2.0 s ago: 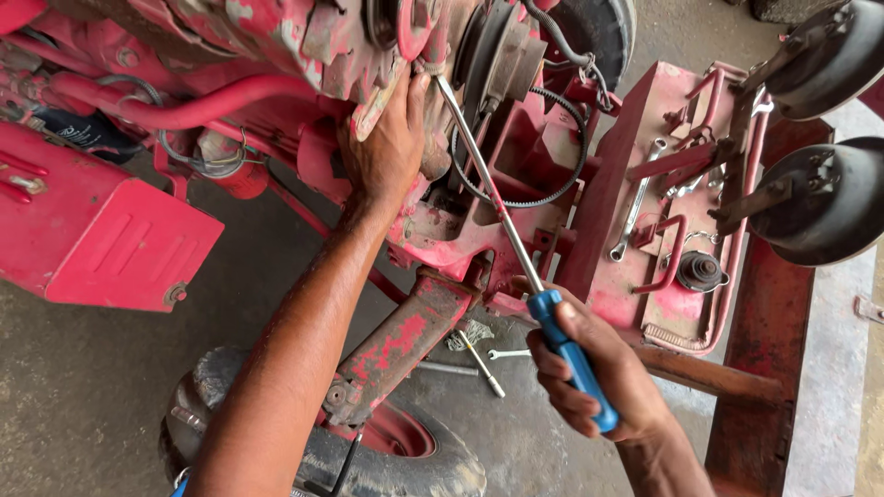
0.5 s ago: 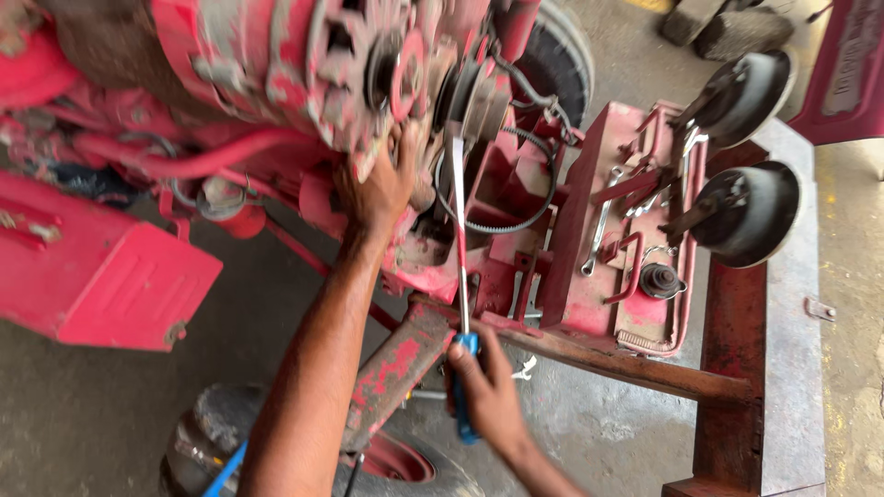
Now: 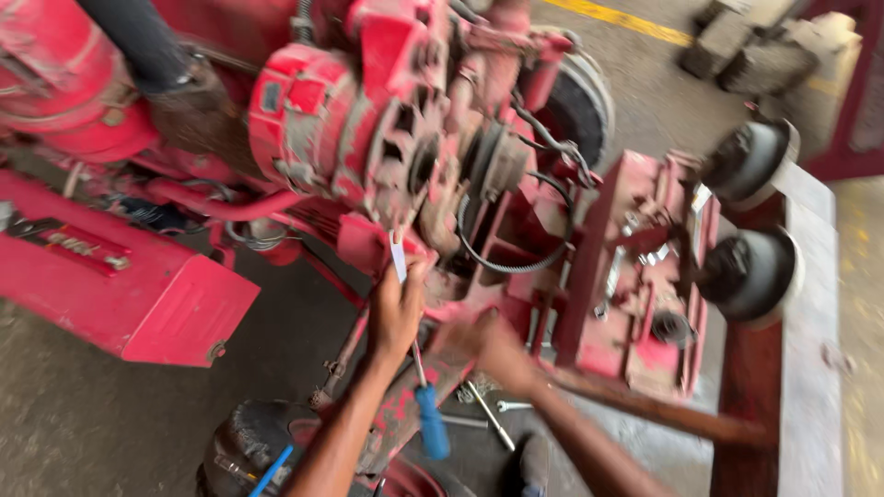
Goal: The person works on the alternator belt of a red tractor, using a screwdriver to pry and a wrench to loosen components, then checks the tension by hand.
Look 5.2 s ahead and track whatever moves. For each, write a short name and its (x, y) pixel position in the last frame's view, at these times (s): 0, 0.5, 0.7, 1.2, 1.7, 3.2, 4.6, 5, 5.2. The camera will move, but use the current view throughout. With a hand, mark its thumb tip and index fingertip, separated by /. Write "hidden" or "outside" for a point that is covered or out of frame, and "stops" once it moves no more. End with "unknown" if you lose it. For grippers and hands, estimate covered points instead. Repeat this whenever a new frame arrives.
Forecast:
blue-handled flat screwdriver: (417, 353) (439, 258) (435, 266) (436, 269) (433, 269) (430, 262) (481, 278) (467, 255) (470, 245)
left hand: (414, 264)/(420, 261) (382, 222)/(367, 227) (388, 220)/(379, 220) (391, 213)/(384, 219) (395, 212)/(376, 214) (387, 212)/(382, 208) (447, 227)/(445, 220) (446, 230)/(454, 231) (441, 225)/(443, 224)
right hand: (445, 338)/(432, 328) (445, 132)/(447, 137) (441, 129)/(438, 155) (439, 136)/(426, 146) (435, 134)/(431, 151) (430, 191)/(442, 161) (437, 181)/(445, 168) (444, 188)/(449, 169) (444, 183)/(443, 167)

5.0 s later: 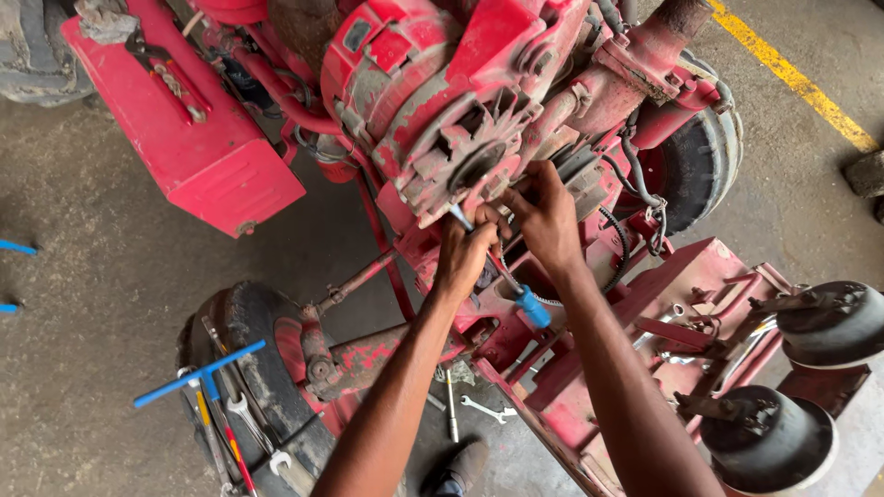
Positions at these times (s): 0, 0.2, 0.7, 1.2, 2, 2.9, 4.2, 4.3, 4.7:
blue-handled flat screwdriver: (500, 265) (508, 257) (506, 266) (489, 273) (490, 327) (525, 331) (513, 293) (507, 287) (501, 282)
small dark rag: (486, 273) (491, 266) (483, 269) (482, 289) (481, 322) hidden (512, 339) stops
left hand: (491, 232)/(499, 236) (488, 225)/(492, 225) (489, 230)/(497, 237) (491, 241)/(497, 239) (512, 260)/(506, 223) (502, 231)/(490, 226) (516, 286)/(524, 300) (513, 285)/(518, 302) (509, 279)/(510, 303)
right hand: (508, 192)/(522, 175) (511, 187)/(517, 170) (522, 190)/(524, 174) (518, 194)/(515, 196) (475, 358)/(475, 367) (525, 359)/(528, 324) (504, 363)/(508, 340) (511, 365)/(507, 340) (497, 381)/(507, 365)

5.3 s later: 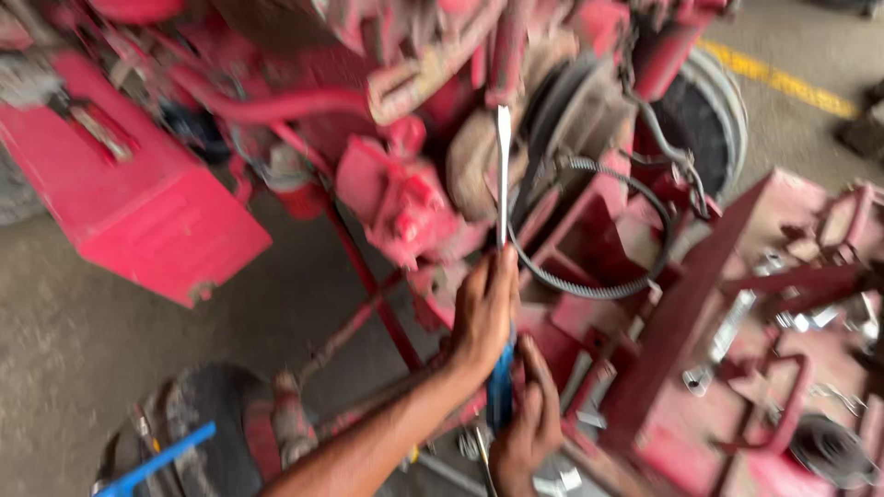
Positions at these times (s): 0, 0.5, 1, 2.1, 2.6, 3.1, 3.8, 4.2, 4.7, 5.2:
blue-handled flat screwdriver: (503, 269) (559, 290) (618, 314) (586, 314) (585, 316) (587, 317) (587, 292) (589, 291) (590, 291) (575, 304)
small dark rag: (549, 330) (559, 323) (614, 341) hidden hidden hidden hidden hidden hidden hidden
left hand: (506, 248)/(514, 283) (533, 218)/(552, 256) (560, 198)/(597, 230) (557, 240)/(556, 220) (553, 238)/(549, 218) (548, 215)/(537, 180) (539, 204)/(537, 167) (537, 203)/(532, 168) (537, 203)/(532, 167) (520, 201)/(537, 177)
right hand: (536, 388)/(536, 350) (619, 396)/(605, 371) outside/(733, 376) (634, 493)/(656, 416) (626, 493)/(654, 423) (666, 478)/(667, 404) (636, 476)/(661, 384) (642, 462)/(660, 369) (644, 454)/(660, 370) (617, 449)/(636, 373)

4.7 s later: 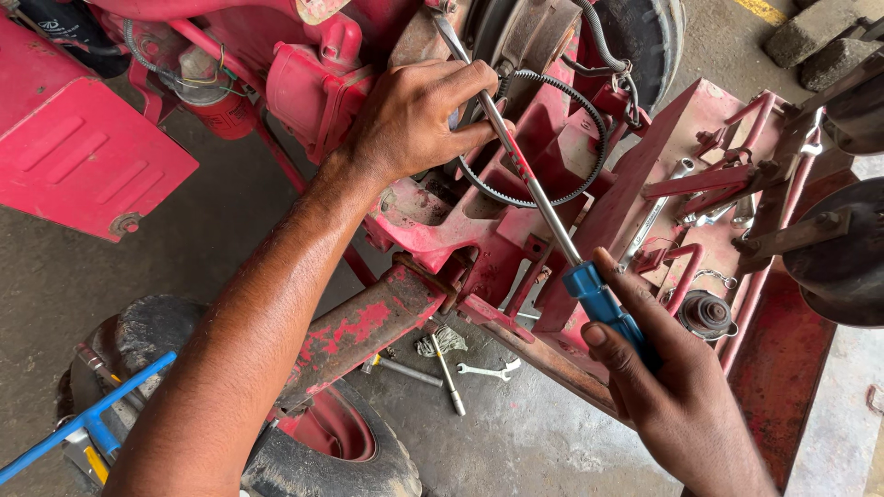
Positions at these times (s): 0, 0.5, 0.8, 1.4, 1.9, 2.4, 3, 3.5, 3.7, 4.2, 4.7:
blue-handled flat screwdriver: (544, 206) (531, 219) (502, 223) (430, 260) (365, 240) (353, 246) (371, 226) (379, 244) (385, 250) (389, 252) (381, 251)
left hand: (493, 124)/(488, 86) (476, 122)/(492, 96) (487, 133)/(478, 111) (442, 135)/(437, 126) (431, 154)/(411, 135) (430, 156)/(414, 134) (437, 133)/(415, 127) (443, 147)/(420, 134) (443, 155)/(419, 137) (442, 159)/(428, 135) (441, 154)/(441, 130)
right hand: (590, 335)/(602, 268) (569, 335)/(583, 273) (519, 344)/(542, 280) (419, 384)/(456, 319) (293, 364)/(380, 308) (269, 365)/(369, 312) (297, 351)/(384, 287) (336, 363)/(382, 292) (334, 362)/(390, 294) (332, 365)/(401, 298) (307, 358)/(391, 291)

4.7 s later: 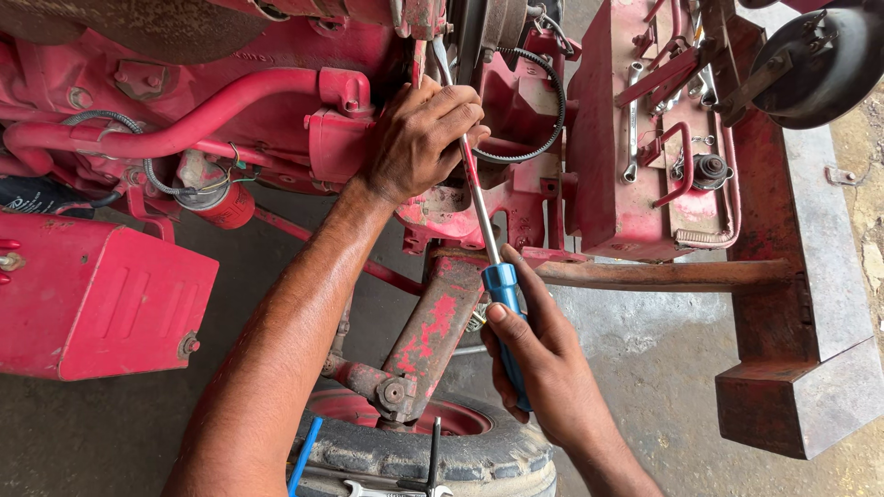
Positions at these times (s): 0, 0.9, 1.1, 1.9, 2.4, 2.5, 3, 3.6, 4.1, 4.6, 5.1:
blue-handled flat screwdriver: (483, 221) (529, 210) (550, 200) (555, 190) (537, 202) (529, 207) (505, 214) (494, 209) (483, 213) (476, 212) (473, 215)
left hand: (487, 134)/(479, 116) (486, 124)/(483, 98) (491, 128)/(489, 89) (483, 120)/(490, 80) (480, 127)/(493, 83) (477, 126)/(493, 84) (484, 144)/(488, 115) (476, 131)/(471, 121) (483, 132)/(471, 120) (481, 131)/(465, 125) (481, 126)/(461, 129)
right hand: (492, 308)/(504, 246) (566, 312)/(581, 248) (625, 294)/(594, 239) (599, 297)/(608, 230) (609, 290)/(570, 250) (601, 293)/(563, 257) (568, 304)/(537, 285) (508, 319)/(530, 254) (486, 323)/(517, 258) (474, 328)/(510, 254) (471, 314)/(482, 241)

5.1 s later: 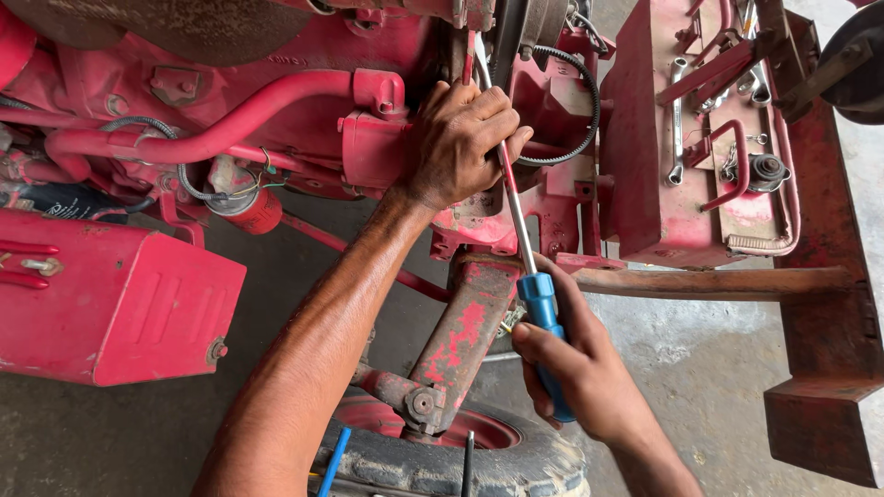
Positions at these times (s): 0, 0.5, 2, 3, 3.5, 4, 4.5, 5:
blue-handled flat screwdriver: (519, 224) (537, 220) (505, 240) (487, 235) (486, 237) (490, 227) (471, 223) (448, 223)
left hand: (528, 130)/(507, 133) (528, 132)/(508, 125) (523, 126)/(502, 135) (518, 135)/(489, 141) (518, 133)/(485, 140) (516, 130)/(487, 136) (438, 123)/(461, 97) (474, 102)/(457, 57)
right hand: (519, 330)/(527, 251) (545, 318)/(539, 262) (606, 372)/(597, 343) (478, 337)/(510, 272) (471, 341)/(506, 266) (483, 323)/(502, 251) (439, 319)/(472, 250) (408, 317)/(450, 249)

